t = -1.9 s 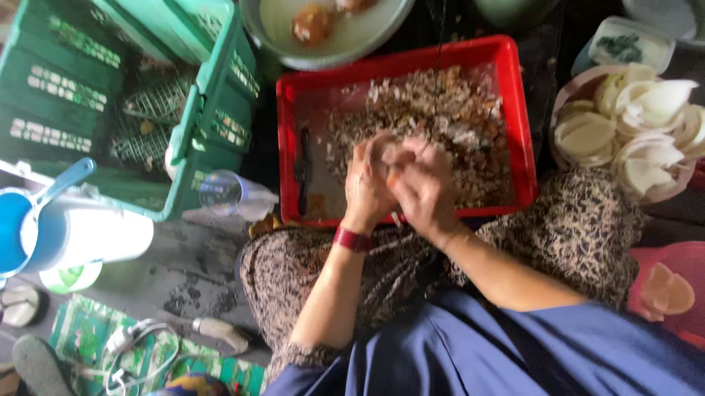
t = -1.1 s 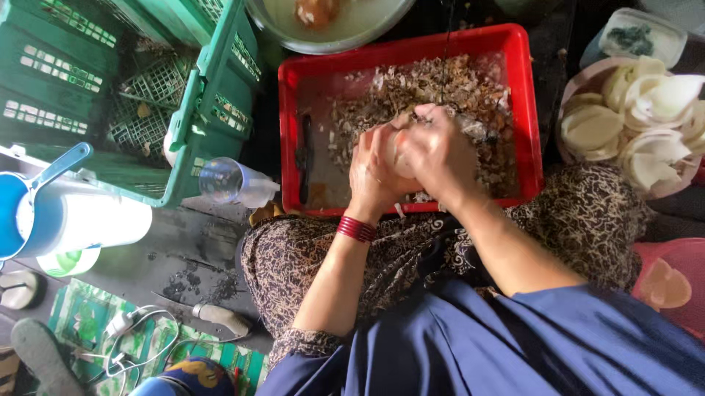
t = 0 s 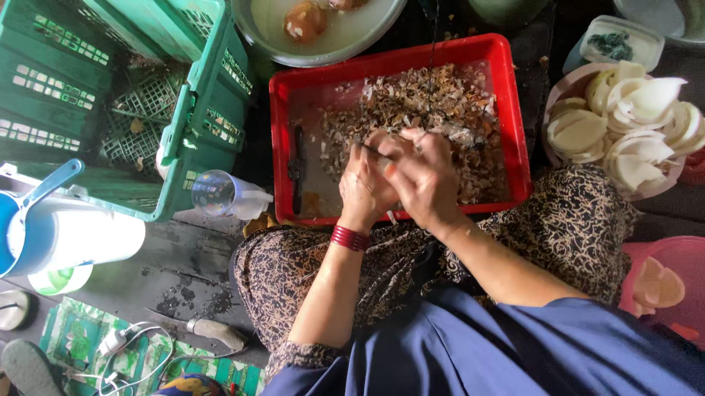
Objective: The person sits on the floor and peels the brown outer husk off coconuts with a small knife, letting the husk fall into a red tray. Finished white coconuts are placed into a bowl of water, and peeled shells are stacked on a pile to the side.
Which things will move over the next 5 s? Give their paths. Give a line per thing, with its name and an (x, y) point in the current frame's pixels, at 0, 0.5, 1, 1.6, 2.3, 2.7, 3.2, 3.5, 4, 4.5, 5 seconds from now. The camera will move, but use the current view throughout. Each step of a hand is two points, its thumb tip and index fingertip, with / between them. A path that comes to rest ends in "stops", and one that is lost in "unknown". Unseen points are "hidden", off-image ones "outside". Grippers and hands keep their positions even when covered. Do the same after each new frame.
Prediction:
peeled white coconut: (383, 171) (396, 158) (400, 165) (387, 170) (393, 158) (393, 154) (387, 153) (389, 155) (393, 155) (383, 152) (392, 153)
black-handled peeler: (374, 154) (394, 109) (420, 117) (378, 137) (427, 110) (414, 113) (424, 111) (431, 101) (420, 105) (413, 111) (405, 117)
left hand: (414, 176)/(382, 126) (418, 189)/(391, 128) (409, 199)/(399, 135) (417, 171)/(392, 127) (410, 194)/(366, 131) (413, 179)/(380, 126) (420, 182)/(360, 130) (415, 192)/(368, 124) (413, 183)/(387, 132) (407, 164)/(369, 124) (413, 179)/(370, 130)
right hand: (395, 157)/(401, 151) (388, 136)/(389, 137) (428, 127)/(418, 130) (403, 146)/(402, 132) (431, 132)/(420, 132) (413, 133)/(407, 128) (430, 133)/(417, 130) (431, 117)/(421, 115) (431, 125)/(418, 120) (402, 139)/(401, 145) (402, 125)/(403, 128)

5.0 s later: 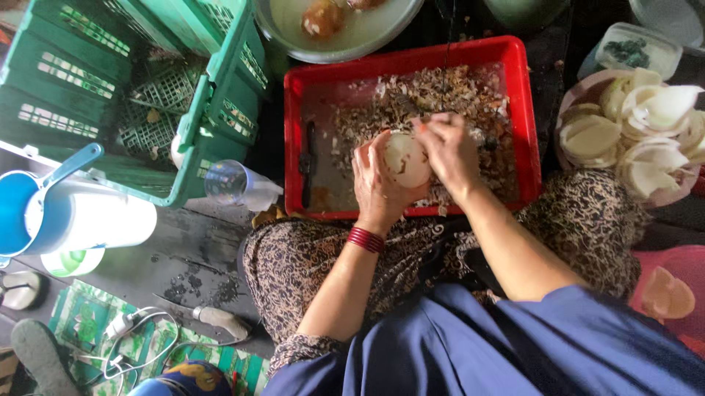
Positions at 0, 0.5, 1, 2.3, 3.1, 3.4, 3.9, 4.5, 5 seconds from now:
peeled white coconut: (404, 160) (381, 151) (372, 161) (344, 139) (347, 137) (335, 140) (345, 147) (354, 149) (392, 166)
black-handled peeler: (419, 125) (423, 138) (435, 167) stops
large knife with pale handle: (476, 136) (476, 136) (457, 126) (373, 146) (398, 168) (378, 171) (392, 154) (399, 173) (480, 76)
left hand: (423, 185)/(384, 135) (411, 177)/(357, 124) (334, 163)/(356, 146) (328, 152)/(339, 136) (328, 160)/(333, 133) (327, 155)/(328, 133) (291, 148)/(331, 130) (318, 152)/(333, 137) (392, 178)/(375, 134)
right hand: (415, 132)/(416, 135) (424, 139)/(416, 144) (441, 123)/(441, 117) (398, 183)/(405, 189) (389, 188)/(396, 184) (373, 201)/(371, 192) (398, 204)/(401, 197) (391, 195)/(400, 191) (400, 201)/(391, 139)

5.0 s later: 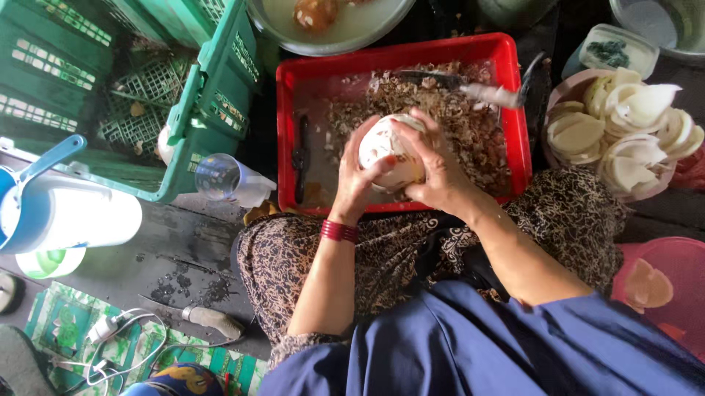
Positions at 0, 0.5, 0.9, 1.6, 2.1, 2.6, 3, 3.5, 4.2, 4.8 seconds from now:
peeled white coconut: (393, 152) (394, 152) (392, 148) (391, 132) (395, 141) (347, 19) (346, 18) (346, 17) (341, 15) outside
left hand: (395, 163)/(374, 121) (400, 175)/(368, 125) (402, 173)/(368, 128) (352, 145)/(339, 120) (387, 152)/(368, 110) (323, 36)/outside outside (328, 16)/outside (314, 8)/outside outside
right hand: (401, 187)/(393, 123) (408, 183)/(383, 129) (397, 159)/(382, 129) (425, 133)/(417, 112) (410, 138)/(406, 99) outside (365, 9)/outside outside outside outside

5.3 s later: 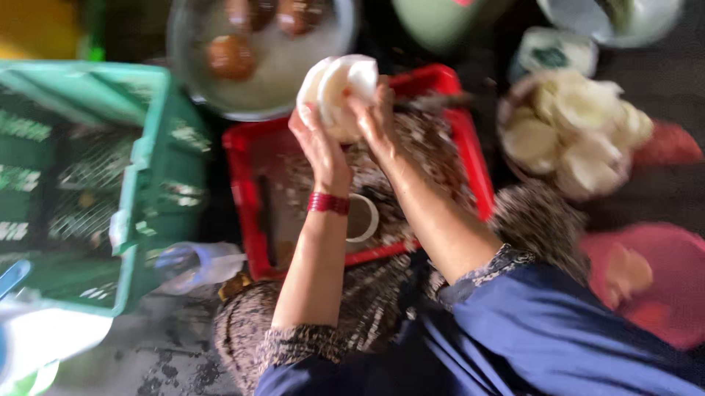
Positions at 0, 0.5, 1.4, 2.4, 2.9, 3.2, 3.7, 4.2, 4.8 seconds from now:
peeled white coconut: (337, 95) (466, 161) (599, 160) (588, 103) stops
brown coconut: (300, 13) (300, 13) (300, 13) (300, 13) (300, 13) (300, 13) (300, 13) (280, 28) (299, 124)
white coconut piece: hidden hidden hidden (568, 80) (568, 77) (555, 64) (534, 43) stops
left hand: (305, 109)/(304, 101) (453, 165)/(436, 128) (398, 184)/(385, 155) (330, 151)/(314, 136) (315, 154)/(300, 139) (302, 150)/(286, 134) (257, 141)/(241, 123) (247, 139)/(231, 124) (282, 161)/(265, 135)
right hand: (339, 103)/(352, 72) (456, 163)/(473, 118) (599, 163)/(632, 140) (523, 92)/(526, 77) (526, 81)/(536, 66) (518, 72)/(546, 38) (355, 67)/(345, 55) (265, 23)/outside (307, 155)/(304, 88)

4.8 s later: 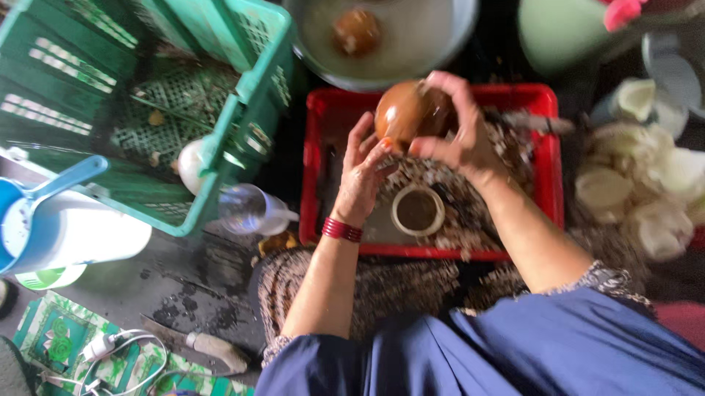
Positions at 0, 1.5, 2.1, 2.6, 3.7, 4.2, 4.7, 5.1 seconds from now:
large knife with pale handle: (518, 120) (501, 130) (481, 205) (478, 202) (443, 205) (520, 197) (593, 169) (611, 181)
brown coconut: (413, 116) (422, 213) (423, 217) (429, 235) stops
left hand: (387, 147)/(369, 117) (434, 257)/(399, 182) (438, 255)/(400, 189) (442, 218)/(414, 181) (409, 206)/(407, 208) (422, 201)/(429, 197) (417, 199)/(421, 191) (386, 222)/(387, 195)
right hand: (417, 149)/(434, 82) (513, 141)/(508, 112) (497, 233)/(481, 183) (510, 215)/(487, 201) (467, 225)/(469, 205) (564, 199)/(552, 192) (594, 198)/(605, 187) (600, 193)/(623, 157)

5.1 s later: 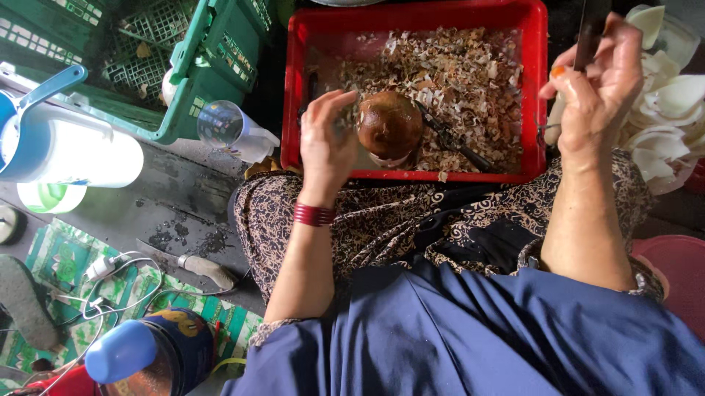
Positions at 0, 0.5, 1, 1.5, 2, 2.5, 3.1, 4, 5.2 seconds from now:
large knife with pale handle: (578, 61) (418, 116) (405, 148) (398, 135) (414, 114) (412, 95) (398, 137) (444, 118) (406, 117)
brown coconut: (389, 125) (388, 126) (389, 123) (390, 120) (394, 122) (404, 122) (397, 117) (405, 125) (403, 126)
left hand: (352, 126)/(350, 92) (403, 156)/(363, 94) (404, 161)/(374, 89) (404, 165)/(387, 98) (409, 161)/(380, 93) (418, 155)/(379, 94) (416, 150)/(381, 92) (419, 156)/(381, 92) (421, 156)/(381, 96)
right hand: (568, 77)/(591, 31) (422, 115)/(415, 94) (396, 167)/(411, 99) (401, 152)/(410, 100) (400, 129)/(418, 86) (408, 105)/(419, 96) (397, 152)/(422, 97) (424, 91)/(425, 86) (409, 136)/(429, 107)

